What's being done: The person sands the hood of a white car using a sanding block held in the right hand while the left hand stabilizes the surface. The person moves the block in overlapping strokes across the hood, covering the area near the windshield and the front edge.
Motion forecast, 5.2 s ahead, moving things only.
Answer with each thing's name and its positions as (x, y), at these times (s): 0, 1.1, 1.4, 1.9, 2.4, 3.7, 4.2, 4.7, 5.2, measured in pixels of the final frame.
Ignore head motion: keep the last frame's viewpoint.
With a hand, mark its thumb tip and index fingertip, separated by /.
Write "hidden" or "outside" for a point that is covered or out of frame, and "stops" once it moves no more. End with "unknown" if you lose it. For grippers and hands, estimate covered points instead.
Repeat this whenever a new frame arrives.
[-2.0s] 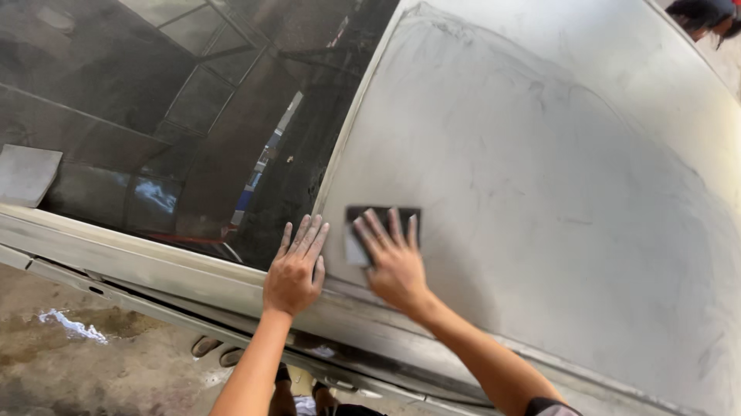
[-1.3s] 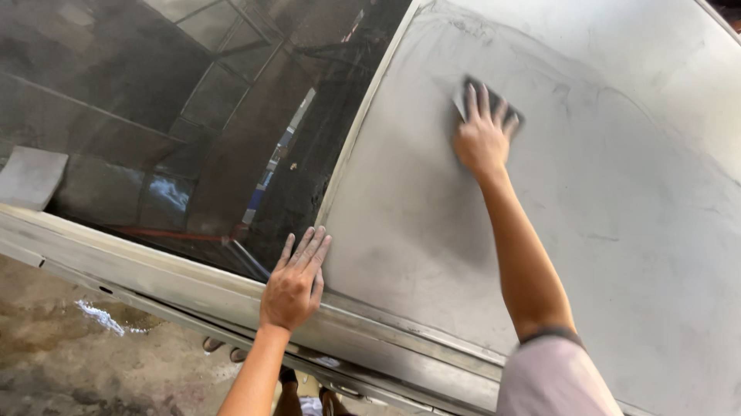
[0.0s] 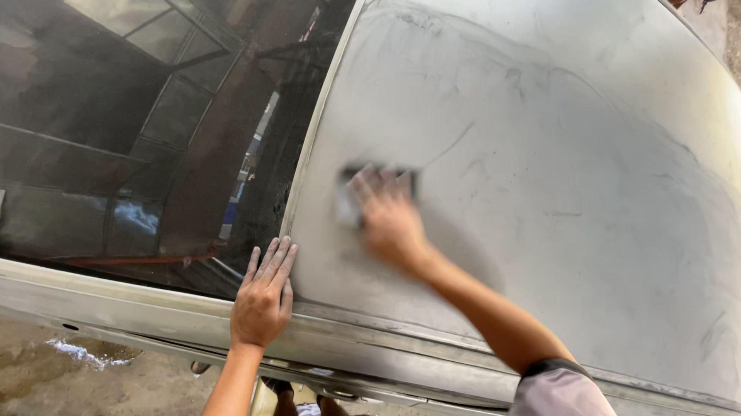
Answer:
dark sanding pad: (377, 195) (393, 239) (383, 250) (349, 230) (401, 122) (379, 64) (413, 145) (454, 112) (404, 26)
left hand: (286, 279)/(293, 245) (267, 253)/(273, 222) (360, 276)/(369, 235) (352, 248)/(368, 212) (402, 162)/(418, 138) (400, 95)/(418, 69) (417, 158)/(434, 131) (442, 137)/(455, 118) (429, 57)/(429, 28)
right hand: (366, 208)/(364, 171) (393, 268)/(386, 243) (401, 267)/(396, 248) (452, 253)/(460, 220) (459, 271)/(462, 235) (455, 276)/(461, 236) stops

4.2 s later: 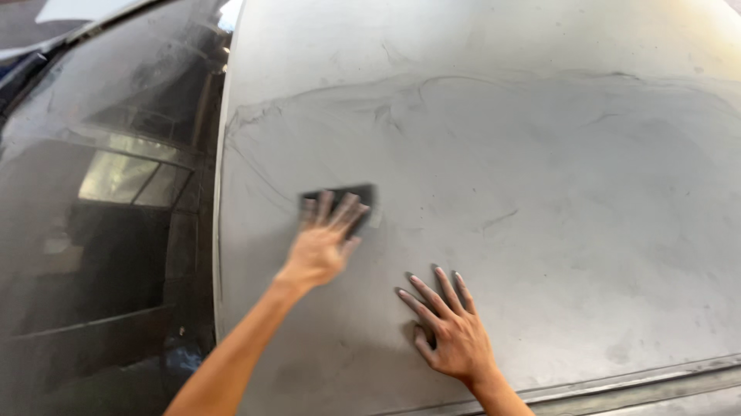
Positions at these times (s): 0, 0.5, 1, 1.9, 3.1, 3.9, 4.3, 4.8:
dark sanding pad: (338, 213) (363, 163) (277, 122) (319, 183) (294, 152) (347, 125) (344, 118) (331, 125)
left hand: (348, 222)/(351, 191) (363, 191)/(369, 166) (311, 133)/(303, 108) (327, 209)/(334, 175) (305, 179)/(321, 149) (368, 147)/(365, 122) (376, 134)/(378, 103) (364, 152)/(367, 126)

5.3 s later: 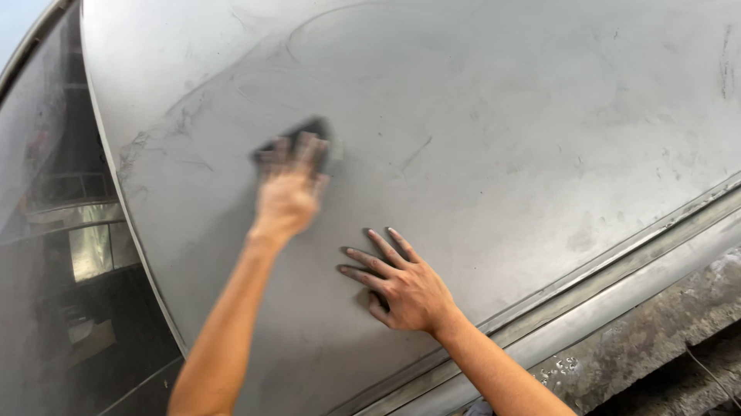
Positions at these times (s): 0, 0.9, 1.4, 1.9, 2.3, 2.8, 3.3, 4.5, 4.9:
dark sanding pad: (293, 151) (266, 240) (357, 313) (396, 259) (392, 214) (302, 240) (401, 287) (405, 233) (386, 238)
left hand: (320, 164)/(312, 127) (289, 244)/(267, 219) (384, 332)/(375, 292) (411, 287)/(411, 247) (413, 237)/(406, 200) (364, 252)/(358, 220) (429, 297)/(423, 259) (422, 259)/(412, 224) (410, 261)/(400, 226)
right hand: (369, 298)/(341, 266) (375, 270)/(356, 246) (549, 200)/(544, 169) (543, 201)/(540, 170) (544, 203)/(539, 172) (543, 207)/(539, 175) (539, 211)/(537, 177) stops

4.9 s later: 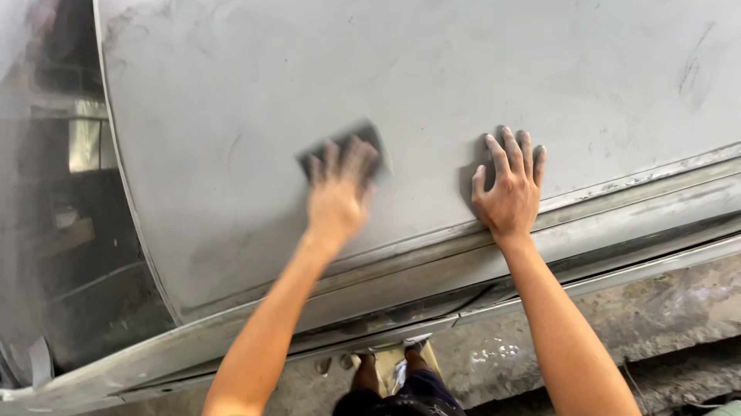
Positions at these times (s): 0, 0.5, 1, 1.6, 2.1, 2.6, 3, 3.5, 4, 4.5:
dark sanding pad: (343, 162) (264, 142) (297, 183) (333, 220) (333, 105) (245, 35) (228, 33) (236, 51) (328, 75) (339, 18)
left hand: (361, 189)/(358, 153) (313, 162)/(305, 128) (331, 196)/(326, 157) (361, 237)/(340, 197) (353, 137)/(353, 104) (292, 54)/(284, 26) (277, 48)/(270, 20) (279, 62)/(271, 31) (347, 90)/(351, 56) (352, 50)/(360, 23)
right hand: (484, 167)/(492, 135) (475, 169)/(485, 137) (479, 173)/(487, 140) (484, 171)/(491, 137) (490, 171)/(495, 137) (488, 173)/(494, 138) (491, 177)/(494, 142) (486, 182)/(491, 145) stops

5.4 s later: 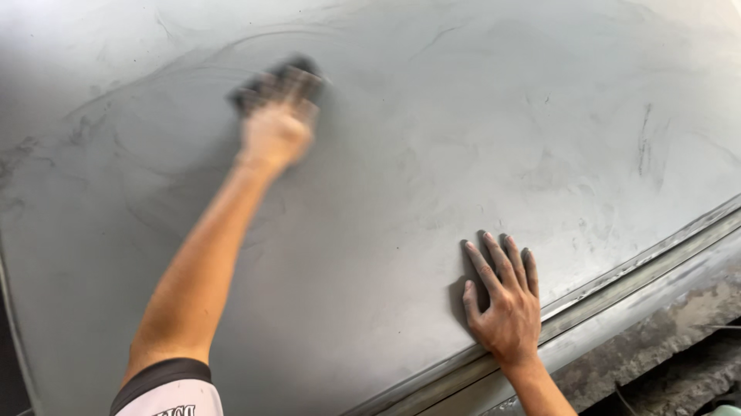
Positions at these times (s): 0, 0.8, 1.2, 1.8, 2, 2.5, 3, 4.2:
dark sanding pad: (277, 92) (321, 130) (198, 263) (314, 377) (378, 344) (283, 383) (380, 359) (351, 296)
left hand: (303, 115)/(297, 82) (339, 162)/(342, 128) (232, 280)/(217, 248) (357, 393)/(348, 354) (397, 361)/(415, 311) (332, 383)/(301, 357) (420, 372)/(401, 328) (379, 308)/(390, 276)
right hand: (472, 282)/(471, 242) (467, 278)/(467, 239) (463, 273)/(463, 234) (459, 260)/(462, 221) (465, 262)/(458, 227) (485, 260)/(473, 231) (494, 264)/(479, 232) (477, 265)/(478, 228)

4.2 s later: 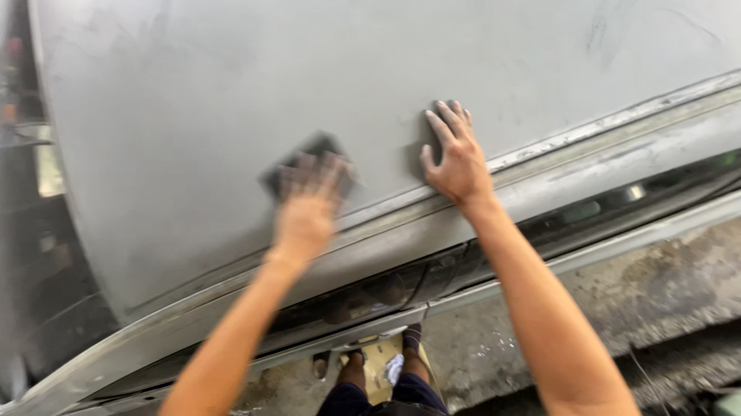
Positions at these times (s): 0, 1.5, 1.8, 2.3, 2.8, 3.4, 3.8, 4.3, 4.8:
dark sanding pad: (308, 173) (246, 91) (371, 119) (320, 37) (214, 14) (299, 18) outside (261, 17) (363, 160)
left hand: (336, 191)/(344, 158) (299, 100)/(285, 70) (383, 149)/(385, 113) (351, 69)/(347, 39) (275, 6)/outside (335, 29)/outside (311, 0)/outside (291, 20)/outside (379, 191)/(384, 150)
right hand: (425, 151)/(430, 114) (444, 146)/(442, 110) (444, 143)/(441, 107) (448, 145)/(443, 108) (451, 150)/(446, 111) (454, 154)/(448, 115) (449, 158)/(444, 119) (441, 154)/(435, 115) (452, 132)/(456, 96)

